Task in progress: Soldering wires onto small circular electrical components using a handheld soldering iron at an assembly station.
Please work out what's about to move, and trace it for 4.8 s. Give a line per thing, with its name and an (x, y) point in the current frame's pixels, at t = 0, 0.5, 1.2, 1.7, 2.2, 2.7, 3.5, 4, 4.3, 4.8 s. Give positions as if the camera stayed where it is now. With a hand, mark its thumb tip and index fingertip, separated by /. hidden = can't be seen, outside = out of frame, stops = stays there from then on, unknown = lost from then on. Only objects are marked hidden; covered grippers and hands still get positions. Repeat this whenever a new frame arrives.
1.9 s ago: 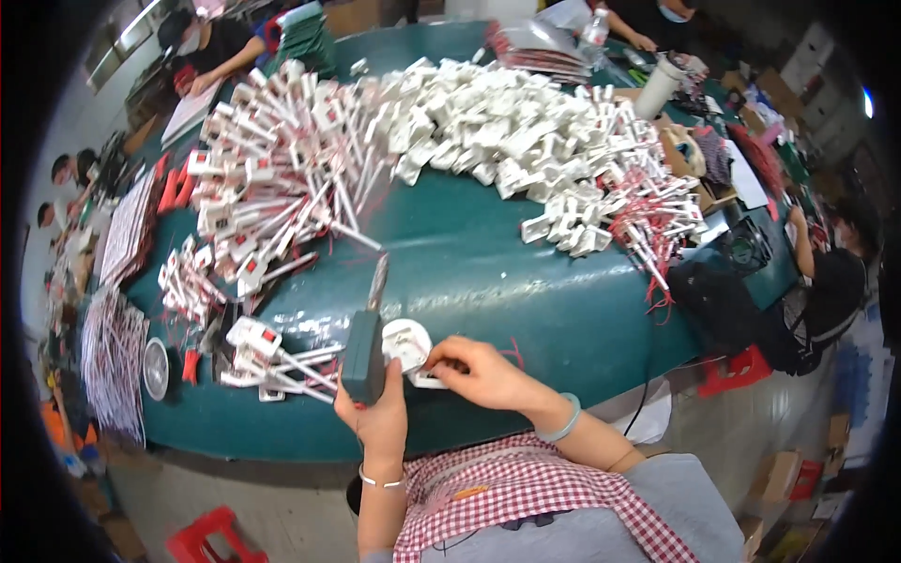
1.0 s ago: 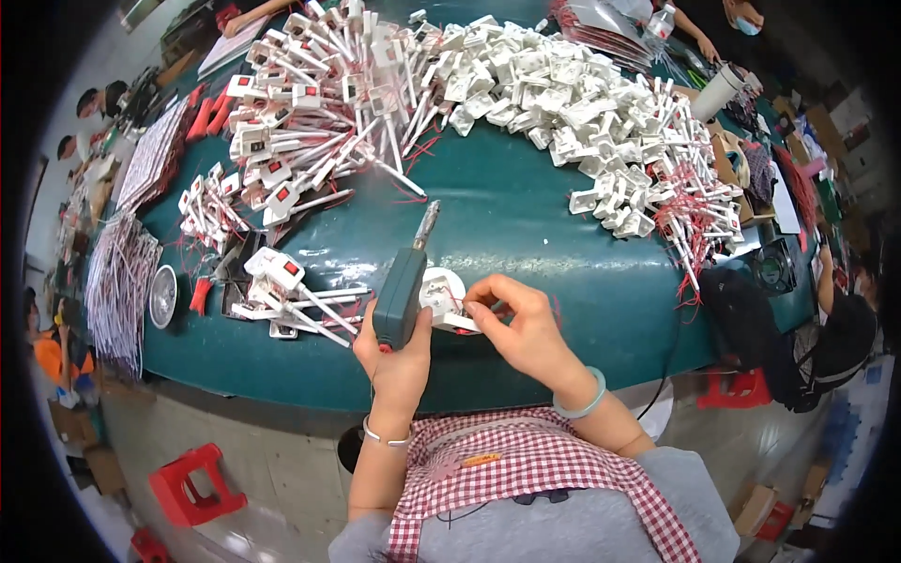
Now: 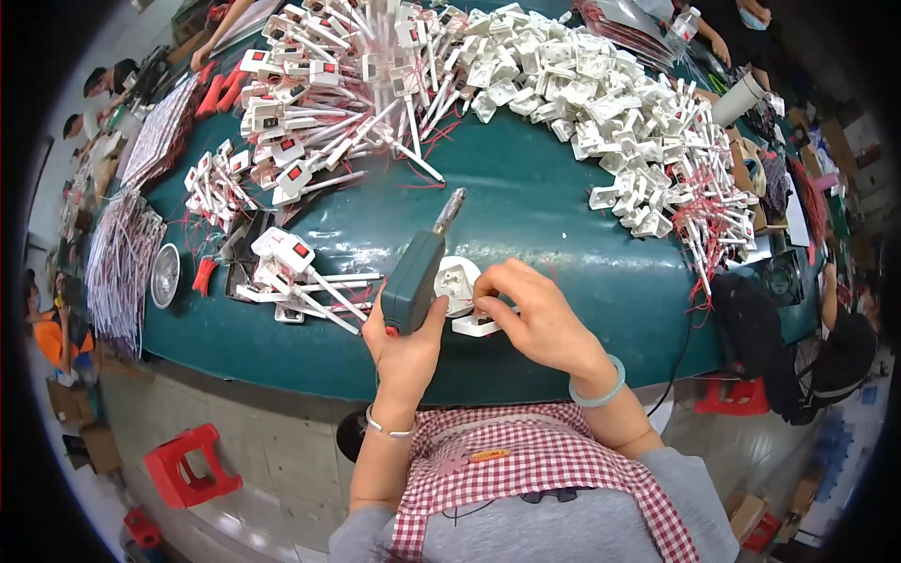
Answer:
dark green soldering gun: (412, 279) (416, 281) (409, 296) (403, 301) (400, 297) (389, 305) (377, 407) (385, 405) (389, 405) (380, 413)
white switch cover with tube and red wires: (474, 327) (476, 332) (481, 370) (490, 378) (517, 362) (494, 312) (482, 307) (481, 309) stops
left hand: (442, 300)/(424, 280) (447, 301)/(426, 283) (458, 325)/(431, 294) (452, 325)/(425, 292) (452, 315)/(421, 285) (433, 322)/(402, 294) (406, 405)/(388, 396) (413, 404)/(393, 393) (415, 401)/(396, 393) (408, 410)/(393, 404)
right hand: (482, 303)/(482, 297) (490, 305)/(490, 297) (471, 345)/(470, 338) (471, 352)/(471, 340) (505, 324)/(507, 325) (477, 285)/(482, 281) (470, 287)/(474, 281) stops

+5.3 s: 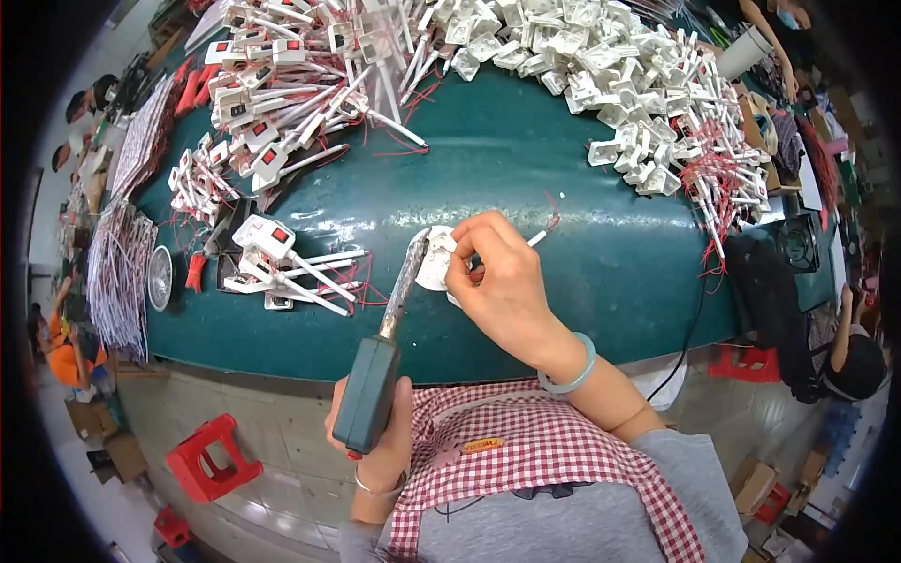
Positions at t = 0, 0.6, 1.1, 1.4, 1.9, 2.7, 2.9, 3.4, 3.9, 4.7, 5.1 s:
dark green soldering gun: (367, 387) (402, 262) (397, 260) (421, 256) (409, 250) (358, 325) (356, 378) (366, 397) (380, 398) (374, 409) (384, 401)
white switch cover with tube and red wires: (467, 286) (481, 286) (469, 295) (462, 306) (454, 312) (438, 305) stops
left hand: (402, 380)/(379, 370) (438, 275)/(414, 268) (429, 272)/(406, 263) (439, 270)/(414, 255) (432, 265)/(407, 250) (403, 329)/(371, 308) (390, 375)/(363, 360) (396, 397)/(379, 387) (403, 399)/(384, 388) stops
right hand: (459, 261)/(465, 254) (468, 281)/(474, 261) (479, 277)/(478, 267) (468, 279)/(467, 272) (457, 289)/(457, 279) (450, 265)/(456, 262) (449, 266)/(457, 264) (450, 262)/(456, 260) stops

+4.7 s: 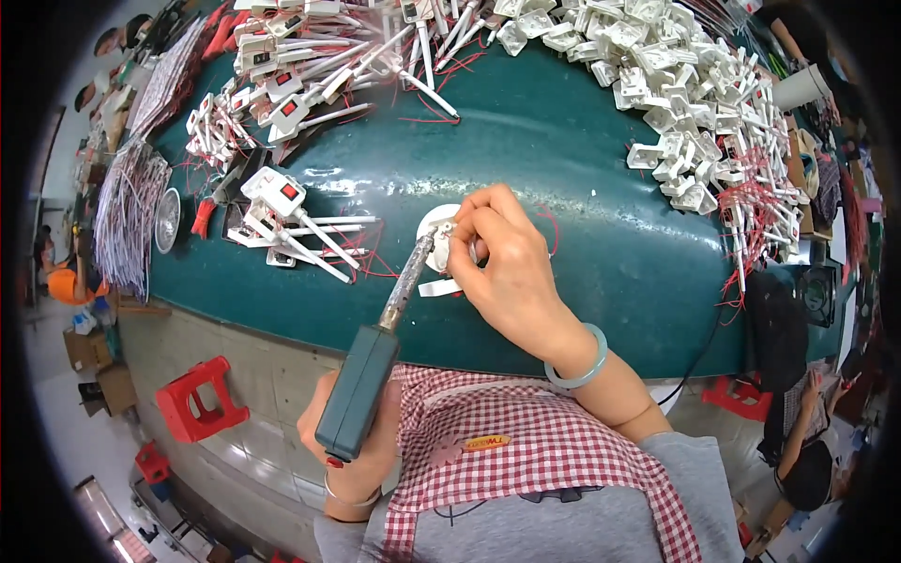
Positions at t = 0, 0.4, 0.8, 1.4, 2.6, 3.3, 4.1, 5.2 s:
dark green soldering gun: (360, 384) (373, 378) (357, 377) (358, 375) (377, 374) (349, 389) (352, 373) (330, 381)
left hand: (392, 384)/(372, 374) (396, 382)/(376, 370) (396, 382)/(376, 371) (397, 383)/(380, 371) (402, 381)/(389, 371) (389, 389)/(368, 375) (389, 381)/(370, 367) (372, 388)/(347, 372)
right hand: (461, 243)/(467, 240) (460, 241)/(465, 238) (459, 240)/(466, 237) (459, 240)/(466, 237) (463, 238)/(468, 237) (463, 239)/(468, 239) (465, 240)/(470, 238) (438, 273)/(462, 218)

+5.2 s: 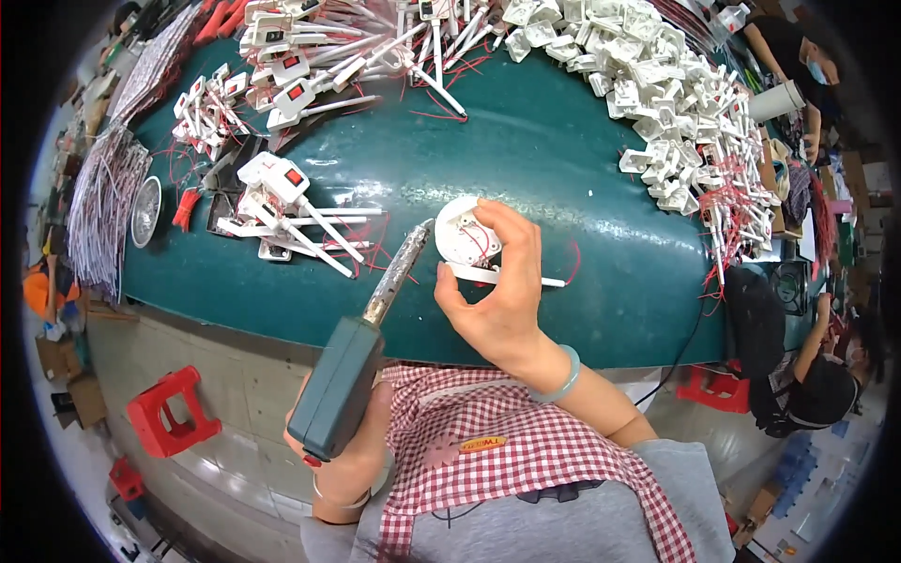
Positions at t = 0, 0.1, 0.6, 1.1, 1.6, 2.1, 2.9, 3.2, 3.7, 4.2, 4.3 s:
dark green soldering gun: (339, 380) (341, 381) (337, 390) (343, 391) (355, 399) (367, 386) (232, 418) (226, 405) (236, 390) (244, 369) (245, 366)
white switch cover with tube and red wires: (474, 273) (479, 271) (482, 254) (512, 242) (494, 254) (492, 256) (258, 193) (286, 188) stops
white plastic housing: (472, 235) (472, 234) (473, 229) (488, 221) (487, 229) (485, 233) (254, 183) hidden hidden hidden hidden
left hand: (385, 386)/(358, 369) (385, 388)/(358, 371) (382, 395)/(355, 379) (385, 397)/(363, 378) (392, 401)/(369, 380) (400, 398)/(381, 377) (265, 396)/(237, 388) (255, 385)/(234, 378) (266, 370)/(250, 361) (279, 352)/(265, 338) (281, 350)/(267, 336)
right hand: (449, 266)/(483, 210) (454, 265)/(485, 210) (463, 243)/(477, 193) (473, 239)/(498, 182) (482, 247)/(486, 198) (482, 253)/(483, 209) (262, 223)/(254, 143) (261, 234)/(259, 147) (476, 80)/(479, 64) (524, 65)/(515, 43) (521, 64)/(517, 47)

